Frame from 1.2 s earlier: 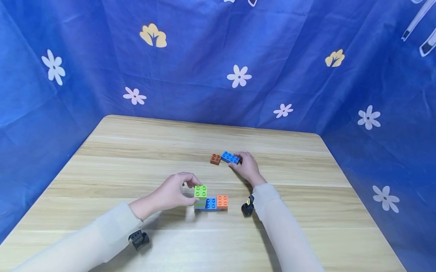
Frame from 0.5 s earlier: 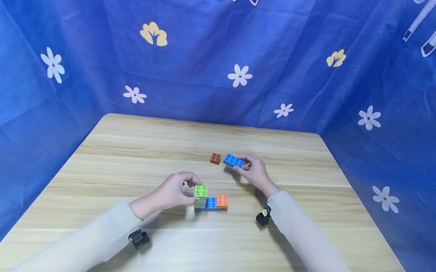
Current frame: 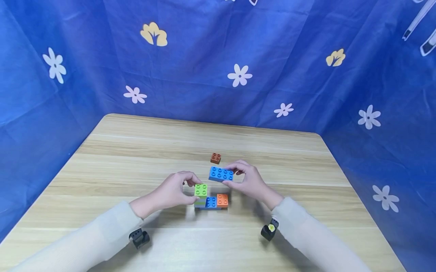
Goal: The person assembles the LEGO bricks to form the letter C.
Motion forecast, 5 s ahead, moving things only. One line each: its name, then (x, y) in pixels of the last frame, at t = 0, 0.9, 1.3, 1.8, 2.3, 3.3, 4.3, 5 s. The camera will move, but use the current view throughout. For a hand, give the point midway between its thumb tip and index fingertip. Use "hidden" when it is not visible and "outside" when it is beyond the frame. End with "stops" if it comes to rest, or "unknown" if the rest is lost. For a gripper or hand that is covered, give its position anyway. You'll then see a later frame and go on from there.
long blue LEGO brick: (221, 175) (214, 187) stops
right hand: (212, 177) (204, 189) (205, 190) (206, 191) (206, 191) (209, 186) (209, 158) (205, 158)

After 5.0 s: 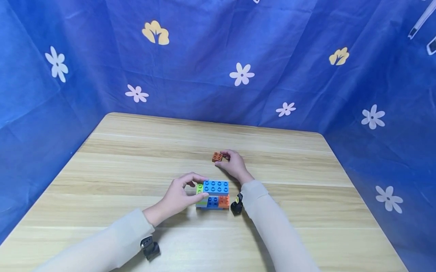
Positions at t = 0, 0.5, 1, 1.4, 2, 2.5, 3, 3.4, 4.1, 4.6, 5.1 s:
small brown LEGO brick: (217, 157) (219, 159) (224, 169) (226, 183) (232, 191) stops
right hand: (206, 158) (208, 159) (214, 171) (216, 186) (219, 193) stops

